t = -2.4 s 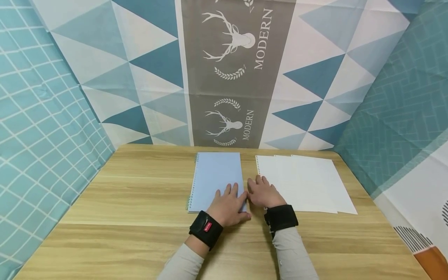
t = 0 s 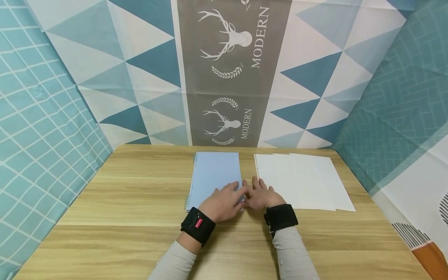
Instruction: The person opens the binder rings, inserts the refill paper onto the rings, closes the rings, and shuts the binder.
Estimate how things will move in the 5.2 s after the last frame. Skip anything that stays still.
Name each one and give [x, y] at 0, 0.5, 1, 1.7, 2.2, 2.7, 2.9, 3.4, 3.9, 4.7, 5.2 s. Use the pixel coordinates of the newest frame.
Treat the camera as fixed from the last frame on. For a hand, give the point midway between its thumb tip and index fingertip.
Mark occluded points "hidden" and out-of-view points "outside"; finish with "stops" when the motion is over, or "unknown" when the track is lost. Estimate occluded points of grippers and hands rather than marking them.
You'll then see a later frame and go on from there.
blue ring binder notebook: [216, 180] [216, 180] [216, 180] [215, 179] [214, 178] [212, 177] [208, 177] [196, 177] [190, 179] stops
left hand: [243, 199] [243, 199] [242, 199] [235, 184] [215, 172] [187, 158] [177, 158] [148, 161] [133, 172] [135, 187] [136, 190]

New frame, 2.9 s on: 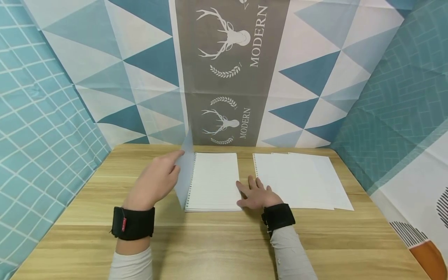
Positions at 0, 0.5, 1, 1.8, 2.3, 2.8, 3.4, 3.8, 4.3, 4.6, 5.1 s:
blue ring binder notebook: [206, 177] [195, 177] [189, 179] [189, 181] [189, 181] [189, 181] [190, 181] [190, 181] [190, 181] [193, 182] [207, 181]
left hand: [175, 157] [146, 161] [131, 172] [133, 187] [135, 190] [135, 191] [158, 180] [191, 182] [193, 183] [197, 183] [208, 184]

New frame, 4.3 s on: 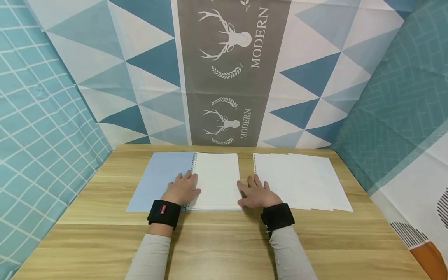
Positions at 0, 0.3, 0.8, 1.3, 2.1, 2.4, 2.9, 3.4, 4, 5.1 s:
blue ring binder notebook: [191, 181] [194, 182] [208, 181] [211, 180] stops
left hand: [194, 183] [198, 183] [209, 184] [211, 186] [213, 186] [213, 187] [208, 190] [206, 193] stops
right hand: [234, 192] [229, 191] [223, 194] [232, 192] [241, 190] [235, 186] [215, 193] [213, 197] stops

